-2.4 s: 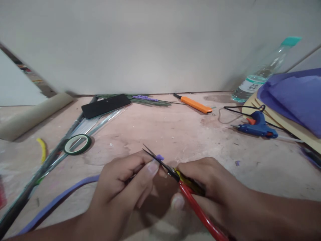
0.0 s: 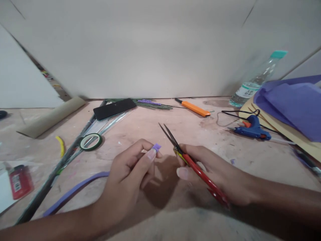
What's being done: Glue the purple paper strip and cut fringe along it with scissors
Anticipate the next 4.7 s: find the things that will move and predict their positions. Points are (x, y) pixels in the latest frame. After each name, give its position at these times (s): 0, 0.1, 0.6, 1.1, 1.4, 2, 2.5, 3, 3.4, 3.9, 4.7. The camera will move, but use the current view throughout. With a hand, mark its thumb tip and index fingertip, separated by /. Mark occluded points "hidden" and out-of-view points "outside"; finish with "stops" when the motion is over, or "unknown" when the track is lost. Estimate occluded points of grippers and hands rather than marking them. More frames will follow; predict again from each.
red and yellow handled scissors: (188, 159) (188, 168) (186, 181) (185, 183) (184, 184) (184, 185) (184, 184) (185, 182) (185, 183) (184, 181) (184, 185)
purple paper strip: (156, 147) (154, 146) (161, 152) (163, 156) (163, 157) (162, 157) (160, 155) (163, 155) stops
left hand: (160, 150)/(156, 167) (157, 149)/(154, 162) (164, 154)/(157, 175) (163, 161)/(160, 181) (166, 160)/(159, 180) (164, 159)/(158, 181) (160, 157)/(156, 182) (167, 160)/(161, 176) (166, 161)/(160, 179) (164, 157)/(162, 177) (162, 160)/(159, 187)
right hand: (171, 170)/(185, 170) (168, 184)/(186, 178) (165, 207)/(181, 197) (163, 205)/(190, 190) (165, 205)/(193, 192) (171, 199)/(189, 188) (172, 195)/(188, 190) (164, 203)/(167, 206) (165, 200)/(165, 216) (163, 199)/(166, 209) (163, 200)/(179, 200)

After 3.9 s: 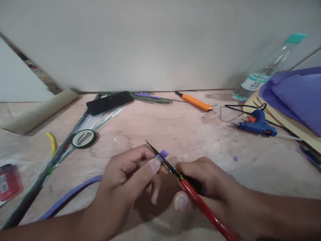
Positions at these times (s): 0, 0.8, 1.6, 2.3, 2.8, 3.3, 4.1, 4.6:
left hand: (162, 158)/(159, 179) (160, 161)/(156, 191) (159, 159)/(160, 185) (162, 162)/(160, 189) (158, 156)/(152, 188) (157, 163)/(151, 194) (156, 160)/(157, 189) (158, 159)/(161, 182)
right hand: (160, 210)/(164, 216) (160, 207)/(179, 203) (161, 202)/(181, 205) (159, 210)/(187, 209) (162, 204)/(187, 199) (164, 205)/(189, 200) (161, 207)/(188, 208) (164, 214)/(186, 209)

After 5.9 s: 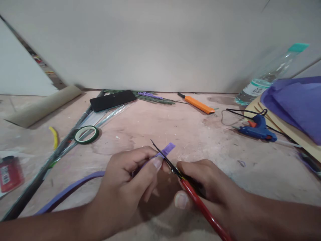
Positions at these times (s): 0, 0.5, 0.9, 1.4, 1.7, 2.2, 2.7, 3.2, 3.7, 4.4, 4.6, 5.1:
left hand: (161, 159)/(158, 184) (157, 156)/(153, 189) (161, 159)/(162, 183) (161, 161)/(164, 184) (161, 160)/(161, 187) (159, 156)/(152, 188) (159, 158)/(152, 194) (161, 159)/(162, 185) (160, 158)/(156, 186) (159, 158)/(155, 193) (158, 157)/(151, 194) (161, 159)/(165, 180)
right hand: (165, 201)/(184, 203) (163, 198)/(187, 202) (166, 202)/(184, 202) (165, 204)/(185, 206) (164, 204)/(185, 203) (163, 205)/(186, 203) (163, 204)/(187, 202) (163, 203)/(184, 201) (165, 198)/(185, 201) (165, 201)/(191, 203) (163, 200)/(189, 201) (163, 199)/(188, 201)

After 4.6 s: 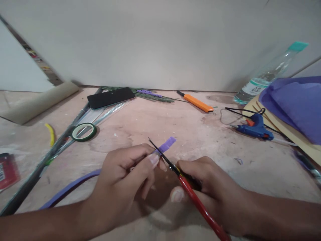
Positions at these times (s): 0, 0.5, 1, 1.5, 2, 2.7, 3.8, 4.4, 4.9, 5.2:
left hand: (155, 155)/(148, 191) (159, 157)/(163, 178) (160, 155)/(161, 178) (158, 155)/(159, 180) (161, 155)/(164, 176) (160, 156)/(152, 192) (160, 154)/(161, 174) (158, 153)/(151, 190) (158, 156)/(157, 182) (159, 155)/(160, 176)

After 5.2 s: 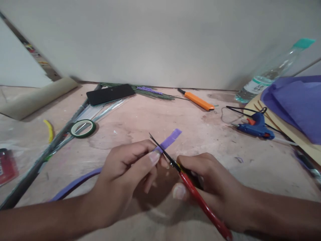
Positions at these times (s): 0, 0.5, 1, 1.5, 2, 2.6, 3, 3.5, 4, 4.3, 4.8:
red and yellow handled scissors: (185, 178) (184, 181) (185, 179) (187, 178) (186, 185) (186, 187) (186, 186) (188, 177) (186, 180) stops
purple paper strip: (169, 140) (169, 141) (169, 140) (167, 137) (171, 145) (172, 147) (171, 146) (170, 139) (171, 141) (171, 139) (172, 143)
left hand: (159, 152)/(160, 174) (159, 152)/(159, 178) (159, 149)/(159, 177) (159, 148)/(155, 177) (165, 159)/(160, 181) (163, 161)/(159, 185) (162, 158)/(156, 186) (161, 152)/(163, 174) (157, 154)/(144, 191) (158, 152)/(148, 186) (161, 155)/(156, 183)
right hand: (161, 192)/(185, 192) (163, 187)/(188, 190) (161, 191)/(190, 189) (165, 194)/(184, 202) (162, 203)/(189, 194) (163, 211)/(191, 196) (161, 204)/(186, 200) (163, 200)/(193, 196) (165, 199)/(191, 193) (163, 197)/(191, 192) (163, 196)/(190, 193)

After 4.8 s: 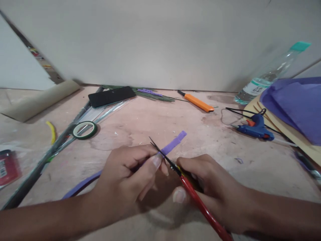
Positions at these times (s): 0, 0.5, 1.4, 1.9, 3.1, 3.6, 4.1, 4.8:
red and yellow handled scissors: (185, 181) (185, 178) (185, 181) (185, 182) (187, 173) (185, 176) stops
purple paper strip: (172, 144) (170, 140) (171, 140) (173, 142) (168, 137) (168, 141) (165, 140) (168, 142)
left hand: (162, 156)/(157, 183) (160, 154)/(163, 175) (160, 153)/(155, 179) (159, 157)/(159, 179) (156, 150)/(153, 177) (159, 152)/(160, 176) stops
right hand: (163, 197)/(190, 194) (163, 197)/(190, 193) (163, 199)/(190, 187) (163, 197)/(189, 190) (170, 183)/(191, 201) (173, 191)/(172, 211) (164, 199)/(169, 209) (166, 199)/(165, 216)

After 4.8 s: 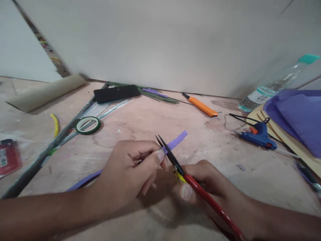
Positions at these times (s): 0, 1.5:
right hand: (171, 201)/(168, 218) (171, 190)/(168, 208)

